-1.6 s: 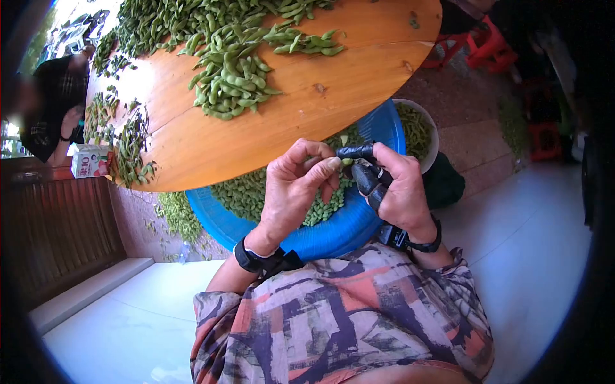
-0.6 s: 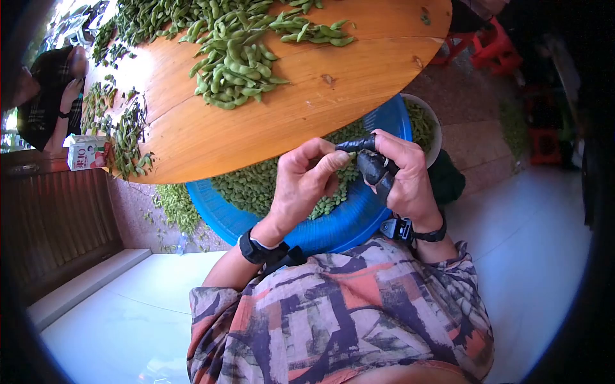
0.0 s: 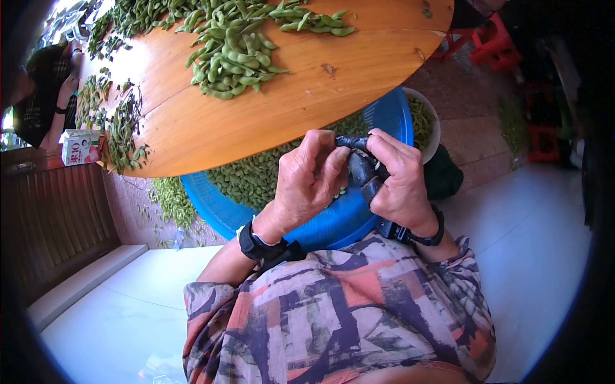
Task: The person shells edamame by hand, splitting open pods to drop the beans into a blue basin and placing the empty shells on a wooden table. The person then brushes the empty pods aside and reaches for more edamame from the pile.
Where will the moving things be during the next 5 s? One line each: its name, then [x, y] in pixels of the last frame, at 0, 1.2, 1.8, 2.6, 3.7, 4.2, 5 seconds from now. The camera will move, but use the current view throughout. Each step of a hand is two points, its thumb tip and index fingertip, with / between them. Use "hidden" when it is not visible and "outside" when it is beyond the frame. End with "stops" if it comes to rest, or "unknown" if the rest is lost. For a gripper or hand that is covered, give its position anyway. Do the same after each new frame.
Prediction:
green edamame pod: [349, 152] [363, 147] [361, 155] hidden hidden hidden hidden
green edamame pod: hidden hidden hidden hidden [332, 133] [368, 138] [348, 132]
left hand: [343, 151]/[336, 149] [353, 162]/[356, 155] [343, 167]/[358, 165] [237, 91]/[239, 72] [324, 137]/[322, 141] [295, 178]/[288, 176] [318, 156]/[327, 142]
right hand: [361, 167]/[366, 155] [387, 157]/[376, 134] [379, 151]/[367, 144] [453, 111]/[444, 89] [361, 154]/[339, 142] [380, 152]/[358, 118] [356, 134]/[340, 113]

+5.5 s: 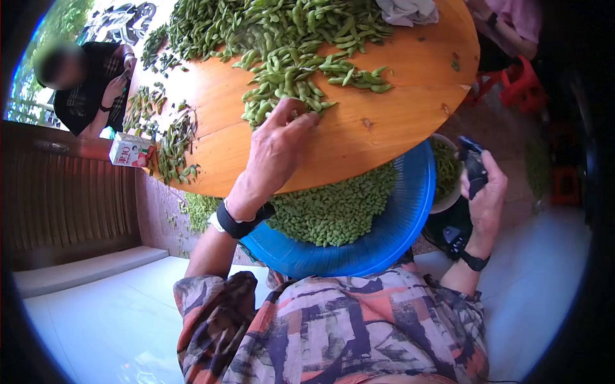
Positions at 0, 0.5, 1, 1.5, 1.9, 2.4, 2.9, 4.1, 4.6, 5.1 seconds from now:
green edamame pod: hidden [353, 186] [353, 202] [396, 179] [359, 188] hidden hidden hidden hidden hidden
green edamame pod: hidden hidden hidden hidden hidden hidden [331, 121] [368, 161] [378, 180] [383, 188]
left hand: [306, 129]/[319, 117] [349, 194]/[339, 183] [347, 203]/[340, 188] [328, 211]/[338, 189] [350, 207]/[351, 187] [298, 124]/[303, 117] [326, 133]/[325, 124] [357, 163]/[361, 161] [380, 190]/[375, 195] [380, 186]/[387, 194]
right hand: [470, 166]/[464, 153] [372, 198]/[366, 201] [373, 207]/[359, 194] [403, 187]/[395, 168] [371, 200]/[361, 176] [473, 168]/[476, 147] [412, 183]/[400, 160] [401, 151]/[372, 160] [394, 197]/[390, 183] [398, 199]/[393, 194]

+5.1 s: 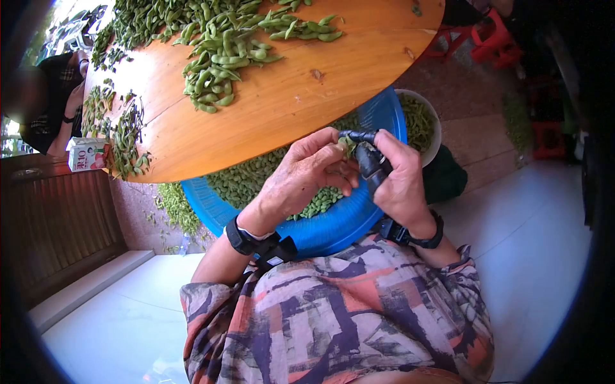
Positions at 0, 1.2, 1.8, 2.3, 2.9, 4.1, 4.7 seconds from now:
small edamame shell piece: hidden hidden [370, 165] [437, 118] hidden hidden hidden
green edamame pod: hidden hidden hidden hidden [227, 60] [335, 119] [344, 139]
left hand: [342, 144]/[351, 152] [331, 170]/[337, 167] [366, 166]/[369, 168] [279, 122]/[287, 116] [231, 65]/[228, 59] [326, 136]/[322, 129] [338, 156]/[329, 129]
right hand: [367, 158]/[360, 152] [440, 138]/[439, 123] [384, 162]/[379, 139] [466, 116]/[466, 95] [395, 111]/[365, 87] [355, 140]/[347, 148] [362, 155]/[346, 148]

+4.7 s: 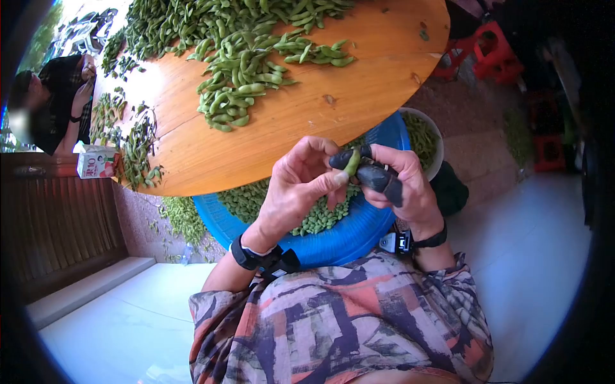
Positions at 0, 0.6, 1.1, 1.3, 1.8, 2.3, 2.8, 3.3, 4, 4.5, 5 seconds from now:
green edamame pod: [352, 164] [342, 156] [334, 156] [337, 158] [338, 154] [346, 158] [388, 142] hidden hidden hidden hidden
pale green edamame pod: hidden hidden hidden hidden hidden hidden hidden hidden [344, 148] [355, 174] [351, 168]
left hand: [346, 180]/[338, 155] [334, 172]/[346, 152] [331, 157]/[349, 139] [330, 161]/[347, 139] [335, 160]/[351, 135] [333, 154]/[348, 156] [346, 196]/[357, 180] [240, 98]/[241, 84] [331, 163]/[330, 157] [340, 183]/[343, 161] [351, 170]/[353, 155]
right hand: [367, 179]/[353, 172] [366, 190]/[358, 170] [349, 188]/[350, 160] [354, 177]/[353, 158] [356, 169]/[354, 155] [380, 154]/[359, 157] [434, 152]/[404, 158] [440, 143]/[438, 130] [368, 157]/[356, 165] [382, 165]/[368, 174] [377, 186]/[370, 173]

